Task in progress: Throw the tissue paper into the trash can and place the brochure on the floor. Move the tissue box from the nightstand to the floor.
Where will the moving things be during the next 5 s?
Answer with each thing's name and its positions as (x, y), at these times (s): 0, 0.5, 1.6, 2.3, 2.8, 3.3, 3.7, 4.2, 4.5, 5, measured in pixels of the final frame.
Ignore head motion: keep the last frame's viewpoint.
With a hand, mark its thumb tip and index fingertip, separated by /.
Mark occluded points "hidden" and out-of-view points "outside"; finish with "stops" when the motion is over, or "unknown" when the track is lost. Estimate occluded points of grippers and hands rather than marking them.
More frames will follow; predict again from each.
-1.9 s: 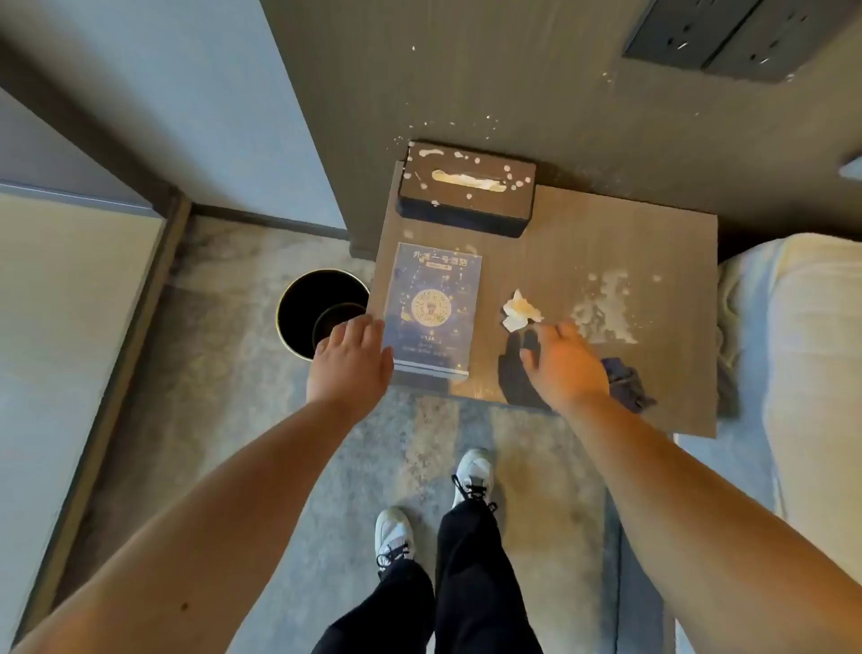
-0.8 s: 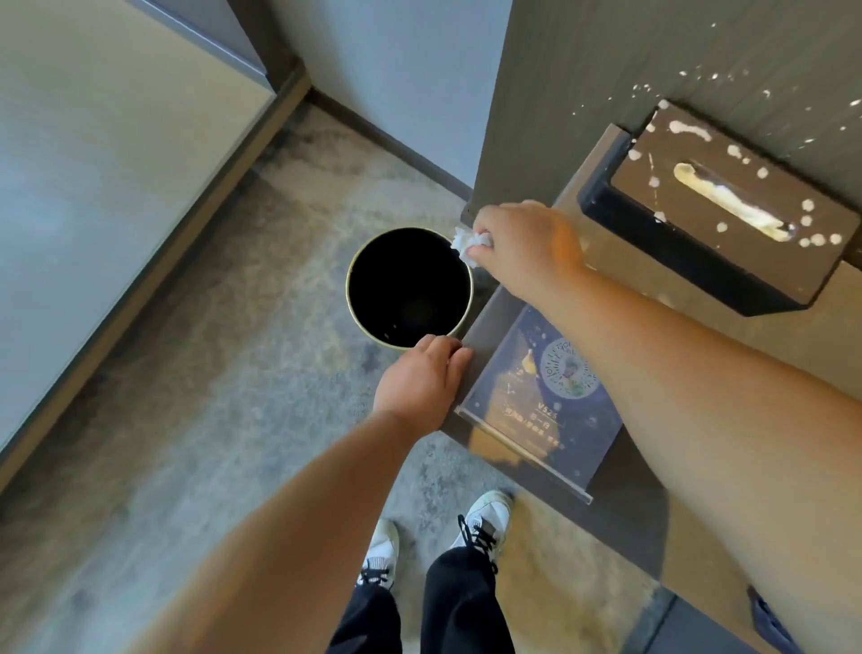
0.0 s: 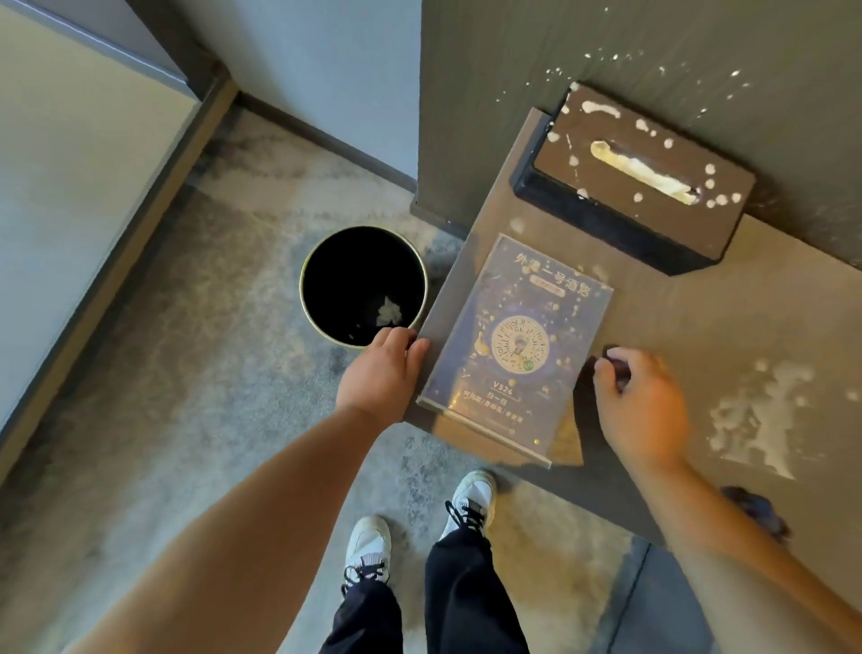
blue brochure in acrylic stand: (519, 345) (520, 346) (318, 418) (191, 620) (231, 561) (231, 551) (223, 562) (217, 557) stops
left hand: (420, 338)/(414, 342) (426, 334)/(415, 323) (248, 477)/(258, 495) outside (223, 600)/(227, 603) (224, 587)/(227, 593) (212, 596)/(219, 598) outside outside (369, 500)/(352, 454)
right hand: (603, 360)/(608, 354) (578, 372)/(568, 392) (383, 397)/(388, 422) (218, 582)/(228, 595) (247, 530)/(259, 534) (244, 523)/(256, 528) (233, 524)/(248, 527) (190, 639)/(202, 607) outside/(210, 608) (456, 468)/(474, 419)

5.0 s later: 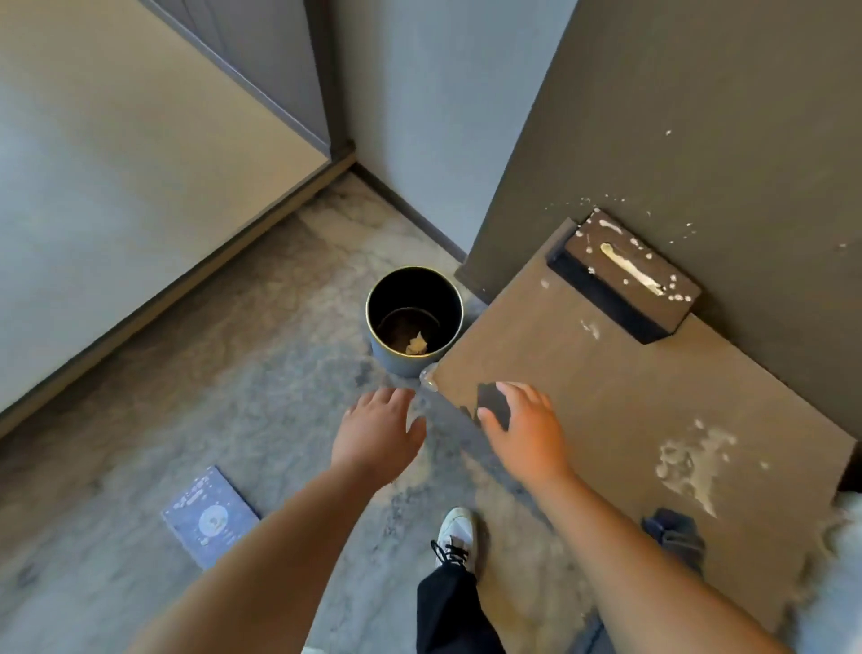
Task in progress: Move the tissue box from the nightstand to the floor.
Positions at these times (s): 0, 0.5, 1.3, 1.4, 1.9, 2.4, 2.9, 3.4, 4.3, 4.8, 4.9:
dark brown tissue box: (628, 274) (628, 274) (616, 293) (616, 296) (490, 291) (262, 427) (283, 448) (286, 445) (293, 434) stops
left hand: (423, 410)/(412, 388) (569, 298)/(554, 269) (588, 303)/(567, 260) (586, 305)/(567, 268) (451, 330)/(419, 290) (236, 487)/(204, 470) (275, 487)/(251, 482) (276, 485)/(258, 479) (285, 462)/(278, 458) (440, 383)/(433, 375) (462, 370)/(451, 357)
right hand: (483, 409)/(499, 387) (659, 328)/(684, 322) (646, 331)/(680, 309) (645, 335)/(677, 311) (523, 335)/(555, 284) (304, 445)/(307, 391) (311, 454)/(310, 417) (312, 453)/(315, 413) (340, 431)/(343, 410) (562, 436)/(559, 424) (613, 459)/(614, 448)

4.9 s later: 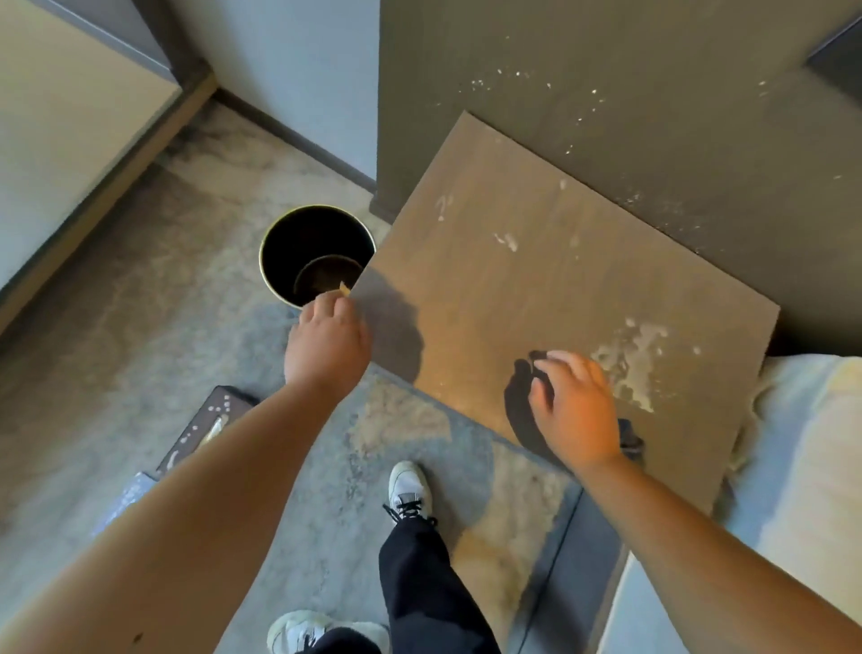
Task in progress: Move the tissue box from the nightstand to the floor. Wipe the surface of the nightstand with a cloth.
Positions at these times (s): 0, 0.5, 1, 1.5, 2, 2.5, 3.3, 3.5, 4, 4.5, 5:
dark blue-gray cloth: (629, 440) (602, 425) (491, 146) (475, 255) (500, 137) (549, 212) (531, 299) (632, 231) (509, 355) (689, 262) (567, 340)
left hand: (358, 320)/(347, 306) (391, 286)/(362, 273) (389, 282)/(362, 276) (387, 281)/(362, 276) (380, 284)/(357, 272) (382, 286)/(359, 273) (393, 274)/(366, 258) (408, 262)/(373, 246) stops
right hand: (540, 382)/(540, 369) (586, 429)/(598, 417) (469, 154)/(481, 155) (469, 265)/(467, 260) (495, 148)/(501, 145) (541, 221)/(543, 217) (525, 302)/(537, 281) (618, 226)/(647, 220) (498, 365)/(500, 360) (690, 258)/(700, 255) (564, 350)/(565, 345)

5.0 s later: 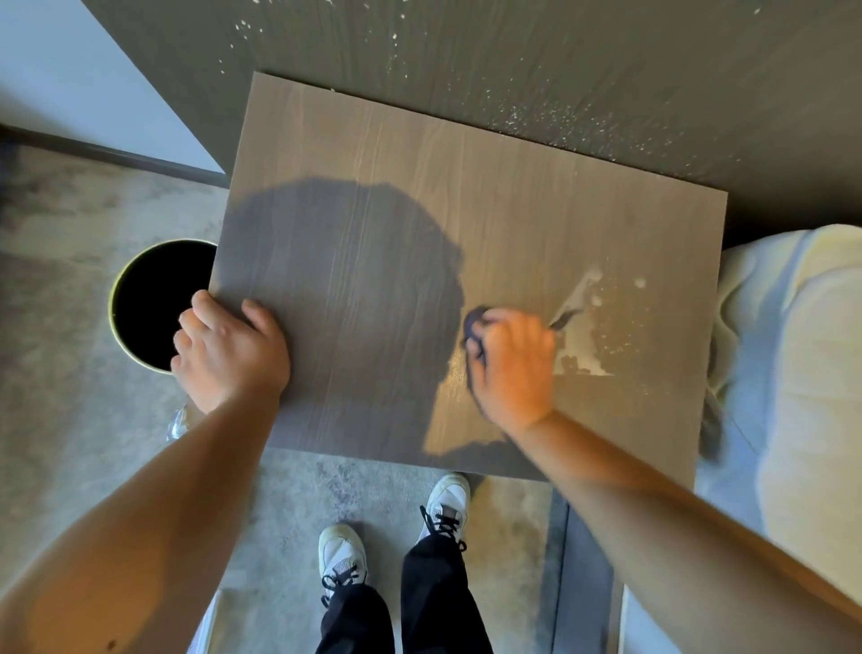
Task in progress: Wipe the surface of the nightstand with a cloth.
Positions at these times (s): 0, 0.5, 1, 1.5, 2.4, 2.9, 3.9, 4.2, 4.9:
dark blue-gray cloth: (478, 332) (408, 443) (659, 218) (448, 408) (693, 273) (414, 450) (545, 427) (374, 446) (372, 600)
left hand: (245, 305)/(202, 301) (246, 306)/(202, 301) (245, 308)/(199, 300) (247, 305)/(199, 298) (247, 310)/(198, 298) (248, 305)/(200, 297) (247, 308)/(200, 302) (248, 309)/(201, 304) (169, 523)/(124, 498)
right hand: (480, 344)/(479, 337) (403, 446)/(406, 440) (661, 218)/(662, 211) (443, 413)/(439, 382) (685, 274)/(689, 270) (421, 470)/(406, 437) (546, 444)/(545, 418) (382, 475)/(370, 435) (372, 579)/(356, 590)

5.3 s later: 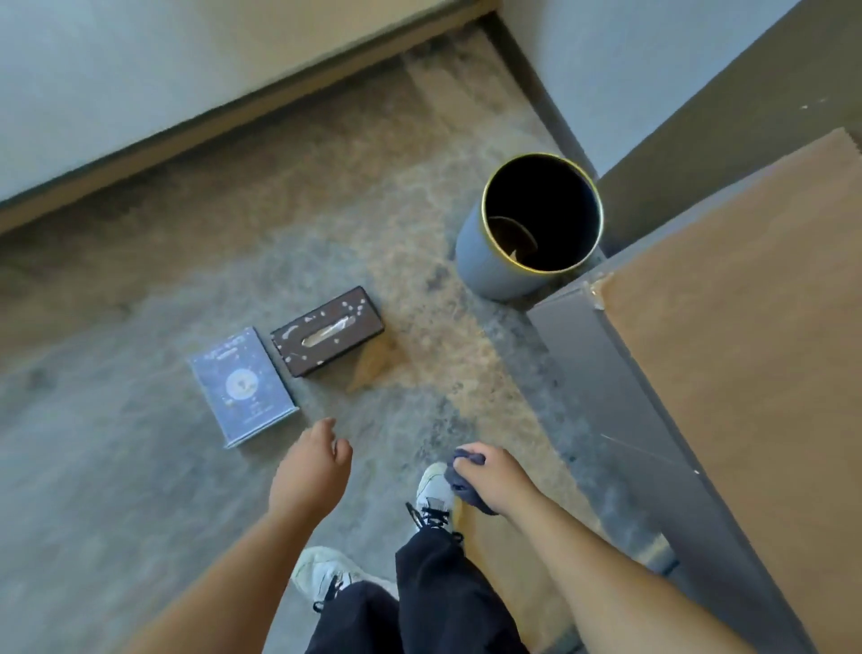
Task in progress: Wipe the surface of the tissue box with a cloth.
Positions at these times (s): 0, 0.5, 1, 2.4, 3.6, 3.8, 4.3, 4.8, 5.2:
dark blue-gray cloth: (466, 483) (395, 369) (378, 318) (374, 295) (295, 346) (317, 355) (313, 359) (377, 324) (351, 349)
left hand: (339, 437)/(332, 419) (299, 397)/(293, 388) (305, 372)/(290, 357) (316, 365)/(307, 362) (315, 372)/(311, 359) (312, 369)/(310, 356) (292, 349)/(313, 363) (295, 353)/(311, 365) (299, 354)/(310, 377)
right hand: (460, 465)/(448, 454) (383, 362)/(385, 359) (371, 313)/(376, 309) (373, 288)/(379, 286) (289, 351)/(283, 350) (316, 361)/(309, 359) (312, 360)/(308, 355) (376, 321)/(376, 318) (350, 352)/(350, 348)

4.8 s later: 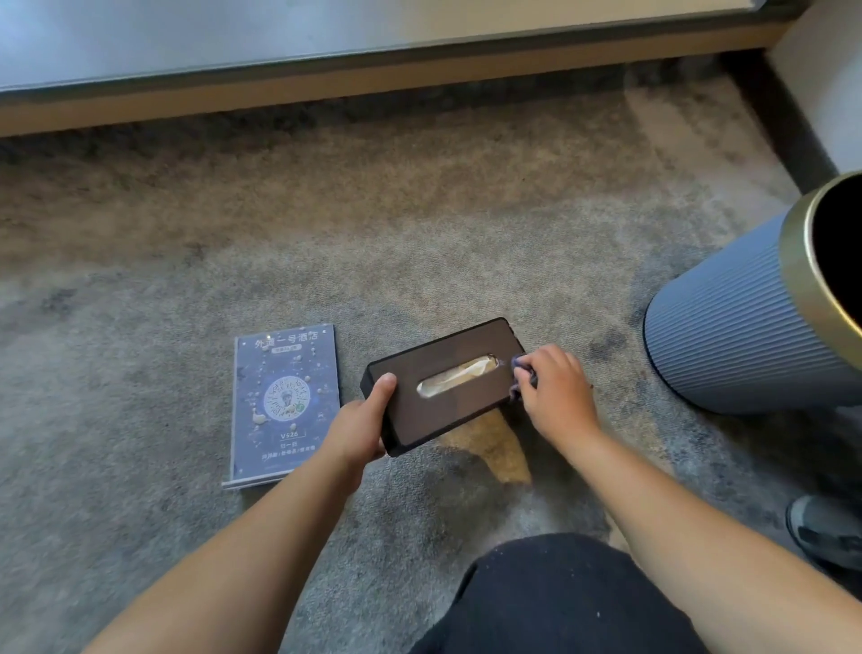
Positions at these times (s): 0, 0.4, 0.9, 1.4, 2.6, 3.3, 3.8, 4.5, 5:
dark brown tissue box: (451, 382) (451, 386) (453, 389) (451, 386) (451, 386) (442, 378) (445, 371) (575, 314) hidden
dark blue-gray cloth: (521, 378) (473, 400) (456, 383) (431, 361) (459, 405) (553, 370) (543, 381) (847, 390) hidden
left hand: (393, 374)/(400, 404) (395, 378)/(394, 421) (405, 396)/(404, 414) (401, 392)/(398, 407) (402, 391)/(398, 407) (389, 383)/(401, 407) (402, 371)/(413, 397) (431, 318)/(449, 384) unknown
right hand: (521, 372)/(522, 369) (472, 405)/(470, 399) (455, 385)/(455, 379) (429, 360)/(432, 351) (460, 415)/(461, 412) (554, 341)/(550, 350) (535, 340)/(535, 353) outside/(861, 340) unknown

